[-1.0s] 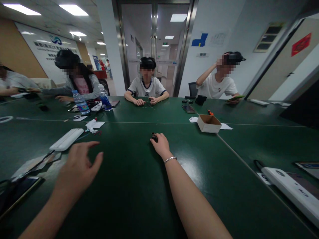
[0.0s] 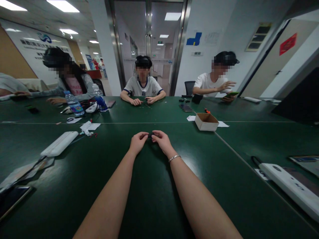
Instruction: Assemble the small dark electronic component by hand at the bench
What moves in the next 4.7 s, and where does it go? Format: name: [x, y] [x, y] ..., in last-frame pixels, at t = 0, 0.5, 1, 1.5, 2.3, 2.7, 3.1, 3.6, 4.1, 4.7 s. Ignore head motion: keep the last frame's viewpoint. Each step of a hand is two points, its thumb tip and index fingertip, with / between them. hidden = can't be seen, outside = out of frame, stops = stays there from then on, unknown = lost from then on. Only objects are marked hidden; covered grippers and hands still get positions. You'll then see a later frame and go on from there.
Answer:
left hand: [147, 136]/[148, 134] [148, 134]/[147, 134] [148, 134]/[148, 133] [148, 133]/[147, 135] [147, 133]/[147, 140] [150, 136]/[148, 136] [149, 135]/[149, 134] [147, 132]/[146, 139] [145, 132]/[144, 142] [147, 134]/[148, 138]

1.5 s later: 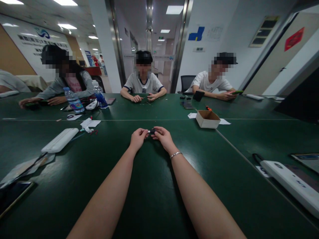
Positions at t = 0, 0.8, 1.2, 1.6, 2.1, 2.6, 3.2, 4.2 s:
left hand: [149, 130]/[148, 132] [147, 130]/[147, 137] [150, 133]/[149, 133] [150, 132]/[150, 131] [147, 129]/[147, 136] [146, 129]/[145, 139] [147, 131]/[148, 135] [147, 129]/[145, 136]

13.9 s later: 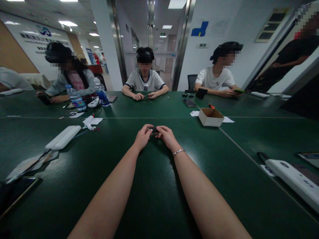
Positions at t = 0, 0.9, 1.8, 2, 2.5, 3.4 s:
left hand: [152, 130]/[154, 128] [149, 127]/[149, 129] [148, 125]/[146, 133] [146, 125]/[146, 136] [146, 126]/[148, 137] [151, 130]/[147, 137]
right hand: [156, 127]/[156, 128] [154, 130]/[154, 127] [152, 134]/[152, 129] [152, 136]/[152, 129] [153, 135]/[153, 128] [152, 138]/[152, 134]

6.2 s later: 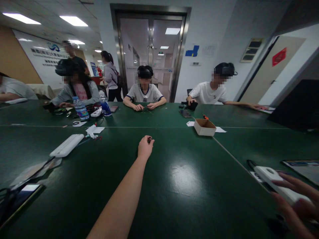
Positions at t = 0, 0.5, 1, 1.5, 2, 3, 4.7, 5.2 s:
small dark electronic component: [150, 139] [148, 138] [153, 138] [153, 139] [153, 139] [154, 138] [128, 131] [130, 132]
left hand: [154, 140]/[152, 138] [152, 137]/[151, 137] [151, 135]/[150, 135] [150, 138]/[150, 139] [149, 133]/[149, 143] [150, 136]/[150, 136] [125, 131]/[127, 133] [127, 132]/[129, 133]

